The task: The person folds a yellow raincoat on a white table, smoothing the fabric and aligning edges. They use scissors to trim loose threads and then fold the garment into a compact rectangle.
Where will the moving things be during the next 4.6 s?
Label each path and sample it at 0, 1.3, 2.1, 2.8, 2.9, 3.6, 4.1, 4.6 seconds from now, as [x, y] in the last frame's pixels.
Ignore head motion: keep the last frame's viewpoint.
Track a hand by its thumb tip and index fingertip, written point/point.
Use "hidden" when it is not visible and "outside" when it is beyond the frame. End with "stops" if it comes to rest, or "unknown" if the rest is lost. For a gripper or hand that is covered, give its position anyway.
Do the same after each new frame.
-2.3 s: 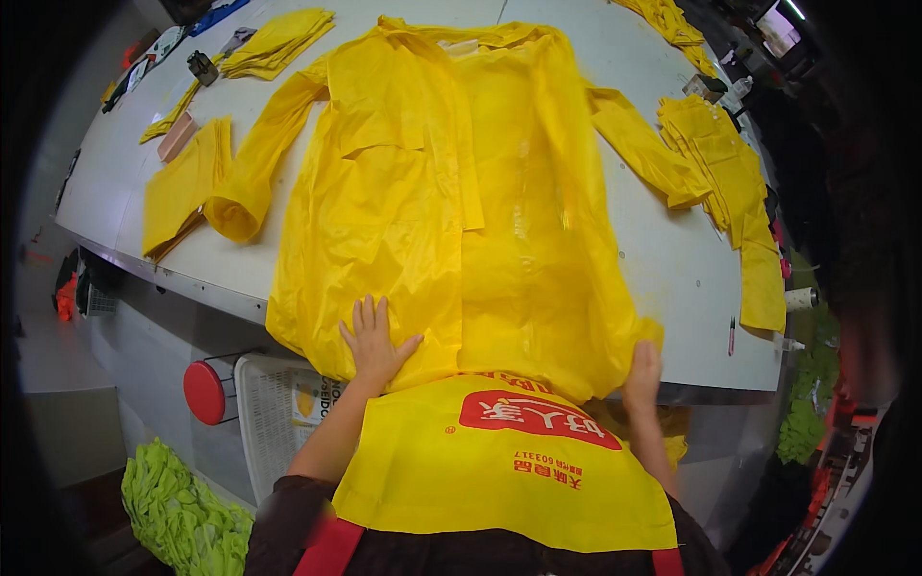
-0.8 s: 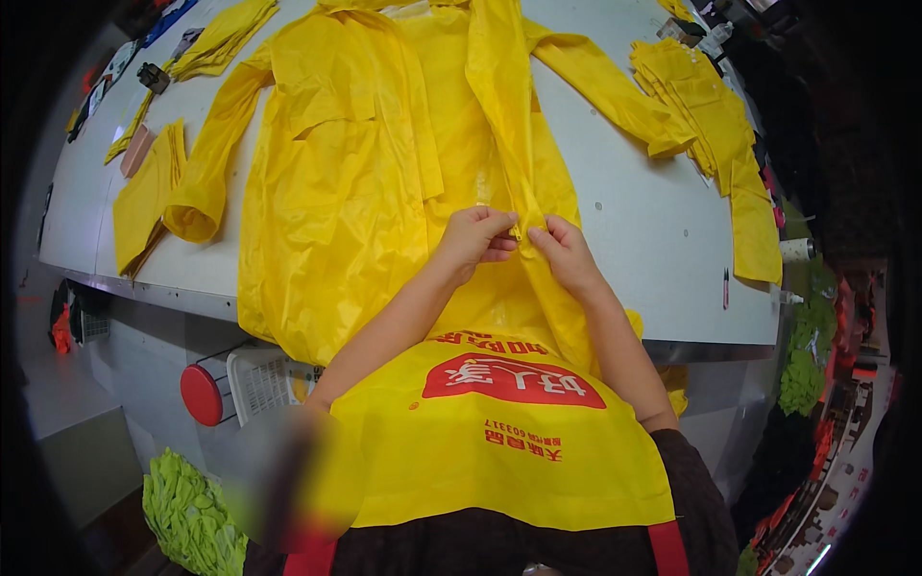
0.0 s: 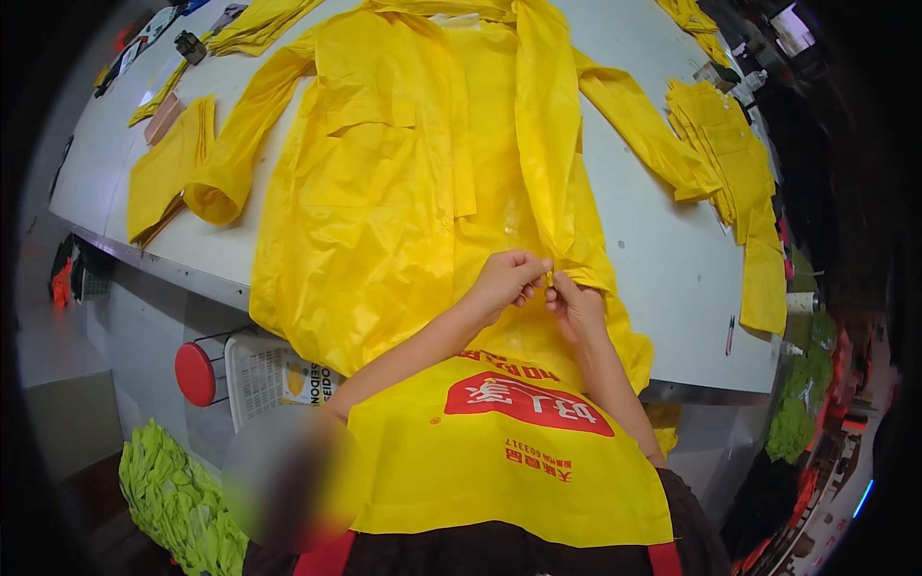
yellow raincoat: [439, 187] [452, 183] [448, 193] [462, 200] [462, 200] [473, 208] stops
left hand: [550, 264]/[542, 276] [481, 277]/[495, 259] [382, 268]/[405, 248] [511, 269]/[523, 273] [511, 274]/[522, 278] [517, 285]/[526, 279] [519, 286]/[528, 285] [508, 292]/[514, 291]
right hand: [557, 272]/[557, 271] [516, 253]/[507, 241] [528, 246]/[527, 239] [528, 281]/[525, 272] [528, 284]/[527, 276] [544, 300]/[541, 292] [542, 297]/[540, 290] [527, 326]/[534, 314]

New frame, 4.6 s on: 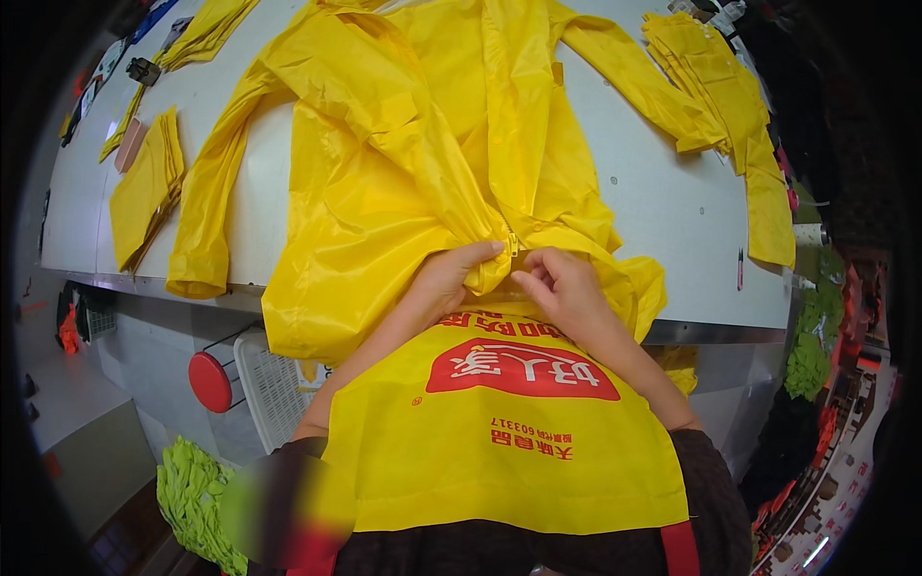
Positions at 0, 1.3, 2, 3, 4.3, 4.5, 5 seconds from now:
yellow raincoat: [444, 161] [413, 139] [463, 164] [499, 167] [473, 177] [467, 182] [461, 191]
left hand: [496, 242]/[502, 241] [352, 241]/[383, 230] [300, 170]/[291, 161] [243, 220]/[240, 215] [303, 262]/[294, 243] [299, 258]/[292, 237] [295, 258]/[286, 232]
right hand: [520, 276]/[526, 262] [672, 170]/[671, 169] [660, 366]/[664, 371] [714, 134]/[708, 124] [636, 223]/[639, 215] [667, 227]/[665, 216] [749, 202]/[747, 194]

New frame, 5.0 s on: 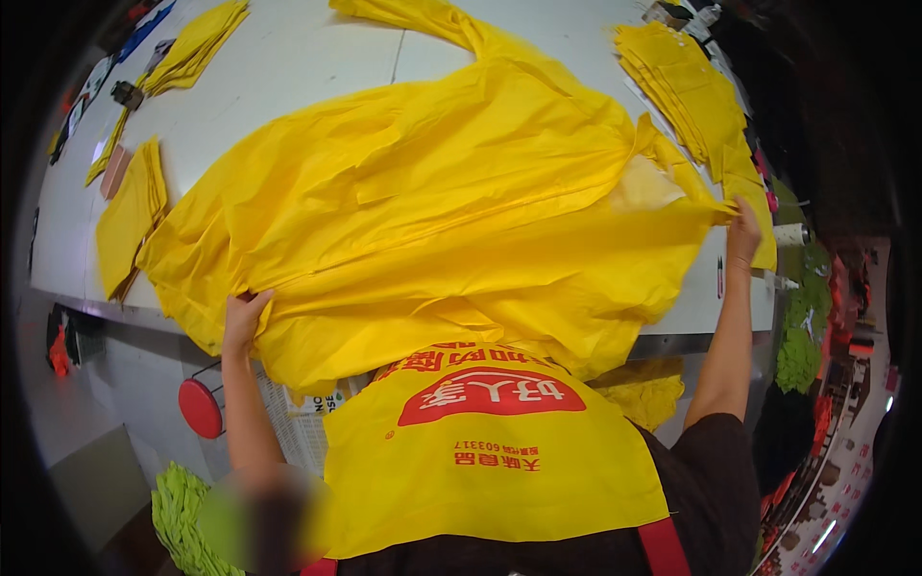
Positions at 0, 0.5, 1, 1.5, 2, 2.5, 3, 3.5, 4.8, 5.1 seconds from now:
yellow raincoat: [432, 223] [384, 227] [373, 218] [414, 212] [438, 208] [456, 204] [452, 191] [452, 193] [386, 207] [389, 208]
left hand: [276, 292]/[267, 266] [296, 306]/[288, 271] [288, 286]/[309, 279] [279, 285]/[301, 279] [260, 277]/[255, 266] [300, 235]/[291, 246] [540, 191]/[539, 189] [532, 196]/[530, 193] [343, 263]/[344, 257] [347, 251]/[344, 246]
right hand: [725, 211]/[723, 203] [549, 193]/[545, 173] [323, 291]/[334, 275] [348, 267]/[347, 263] [635, 179]/[635, 177] [634, 185]/[634, 176] [617, 179]/[618, 175] [618, 180]/[617, 178] [447, 222]/[447, 218] [457, 214]/[456, 211]

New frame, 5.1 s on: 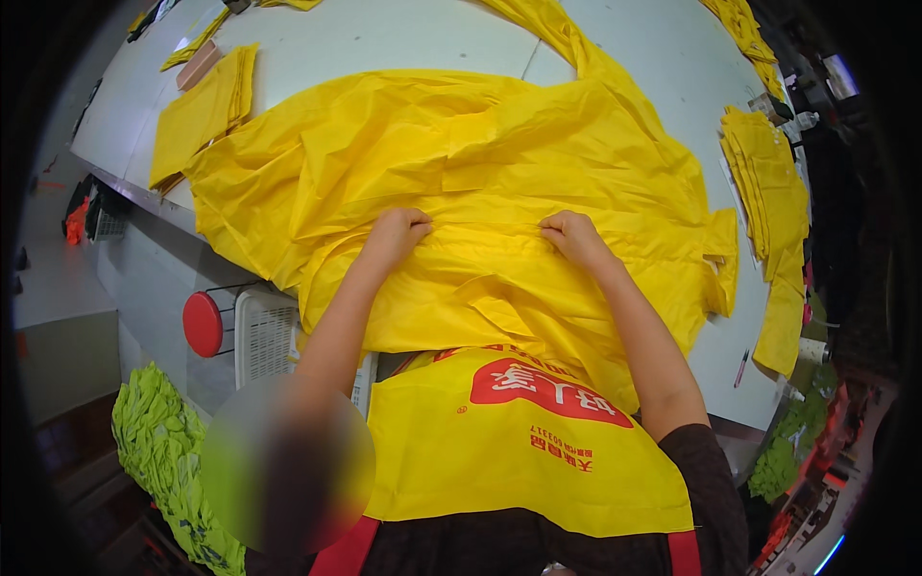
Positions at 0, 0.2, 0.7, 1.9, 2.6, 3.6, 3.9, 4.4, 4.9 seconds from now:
yellow raincoat: [483, 202] [485, 200] [482, 204] [518, 169] [530, 159] [524, 162] [534, 166] [578, 198] [550, 177]
left hand: [428, 228]/[425, 222] [427, 230]/[423, 227] [425, 230]/[414, 227] [301, 134]/[303, 136] [444, 243]/[440, 234] [428, 186]/[408, 184] [426, 184]/[408, 183] [384, 168]/[368, 164] [582, 307]/[579, 295]
right hand: [544, 232]/[542, 228] [544, 234]/[542, 228] [540, 235]/[542, 229] [686, 230]/[691, 239] [503, 195]/[496, 189] [488, 191]/[496, 188] [483, 187]/[491, 187] [535, 215]/[540, 195] [712, 331]/[722, 344]

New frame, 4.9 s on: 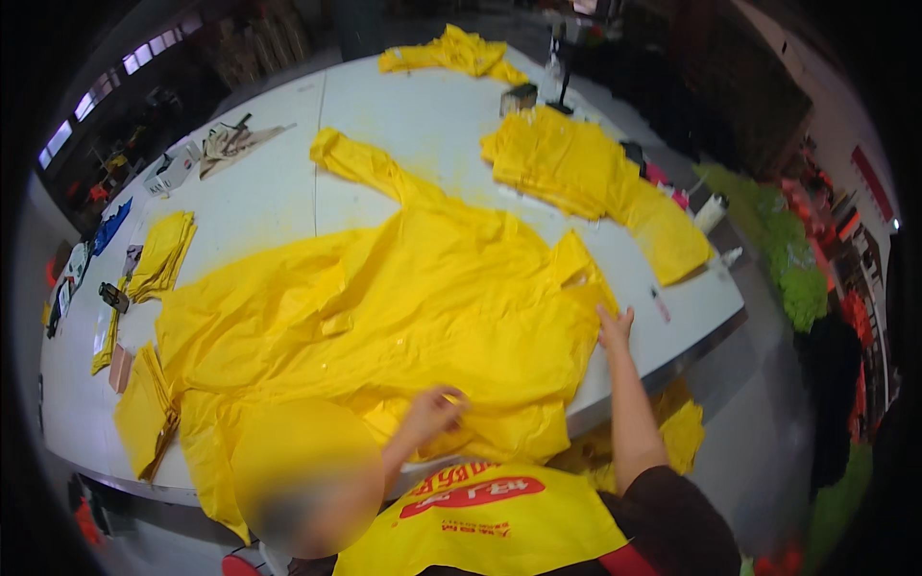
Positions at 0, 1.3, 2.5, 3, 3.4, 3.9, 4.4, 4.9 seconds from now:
yellow raincoat: [396, 324] [304, 424] [371, 256] [371, 280] [386, 325] [376, 335] [395, 350] [380, 340]
left hand: [459, 401]/[456, 394] [236, 574]/[229, 571] [309, 384]/[311, 386] [228, 361]/[239, 372] [224, 462]/[229, 457] [199, 462]/[206, 461] [214, 491]/[213, 499] [212, 316]/[199, 321]
right hand: [605, 311]/[628, 308] [460, 399]/[417, 390] [588, 334]/[576, 333] [646, 369]/[635, 374] [667, 362]/[677, 349] [648, 299]/[653, 299] [660, 328]/[666, 326] [512, 183]/[522, 156]

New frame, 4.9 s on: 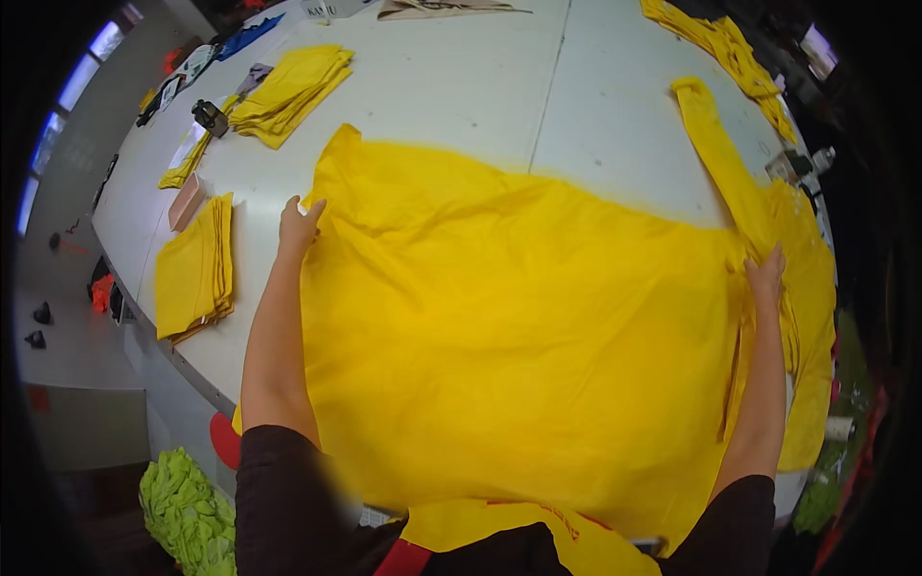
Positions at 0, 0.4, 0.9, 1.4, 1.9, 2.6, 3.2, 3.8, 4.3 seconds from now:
yellow raincoat: [519, 338] [524, 317] [531, 277] [528, 316] [564, 340] [576, 352] [586, 395] [589, 385] [536, 381]
left hand: [313, 207]/[294, 203] [306, 198]/[305, 210] [95, 174]/[105, 164] [309, 144]/[300, 126] [367, 329]/[346, 296] [337, 349]/[313, 326] [316, 415]/[286, 397] [515, 518]/[533, 490] [516, 510]/[526, 492]
right hand: [749, 259]/[774, 241] [751, 242]/[764, 248] [847, 278]/[839, 265] [745, 266]/[763, 247] [609, 375]/[639, 346] [736, 393]/[761, 385] [728, 490]/[740, 486] [682, 545]/[681, 532] [625, 515]/[632, 501]

